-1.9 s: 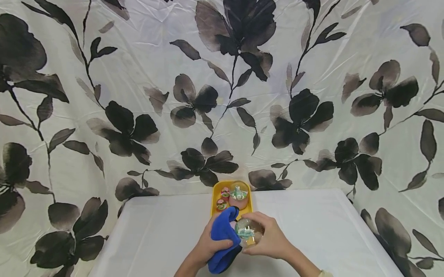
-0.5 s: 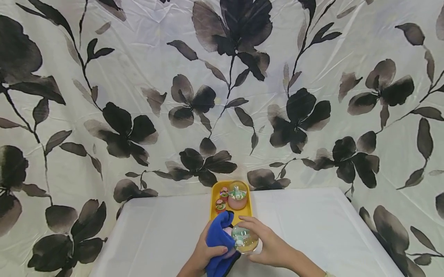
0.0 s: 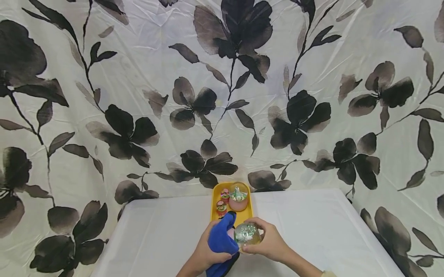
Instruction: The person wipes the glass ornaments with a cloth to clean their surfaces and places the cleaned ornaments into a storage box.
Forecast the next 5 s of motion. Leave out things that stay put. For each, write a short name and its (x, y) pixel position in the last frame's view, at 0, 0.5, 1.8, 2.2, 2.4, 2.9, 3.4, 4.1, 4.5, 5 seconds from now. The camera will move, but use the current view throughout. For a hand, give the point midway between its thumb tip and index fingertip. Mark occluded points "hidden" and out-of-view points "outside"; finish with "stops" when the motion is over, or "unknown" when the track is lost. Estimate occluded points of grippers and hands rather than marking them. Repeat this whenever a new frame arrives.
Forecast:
right hand: (236, 231) (235, 236) (238, 239) (235, 232) (235, 236) (233, 236) (233, 236) (231, 233) (233, 241) (234, 238)

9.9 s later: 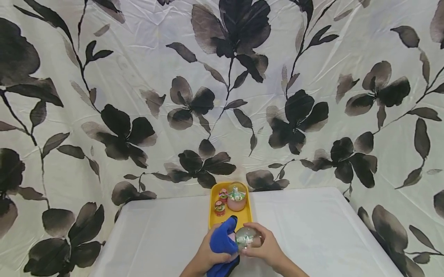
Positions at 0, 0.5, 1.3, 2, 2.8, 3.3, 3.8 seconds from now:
glass snow globe with pink base: (245, 239) (245, 239) (239, 215) (232, 209) (230, 212) stops
blue cleaning cloth: (223, 245) (221, 244) (205, 249) (202, 251) (200, 253) stops
left hand: (223, 236) (222, 238) (203, 240) (199, 243) (198, 244) stops
right hand: (236, 232) (240, 227) (232, 203) (223, 199) (220, 204) stops

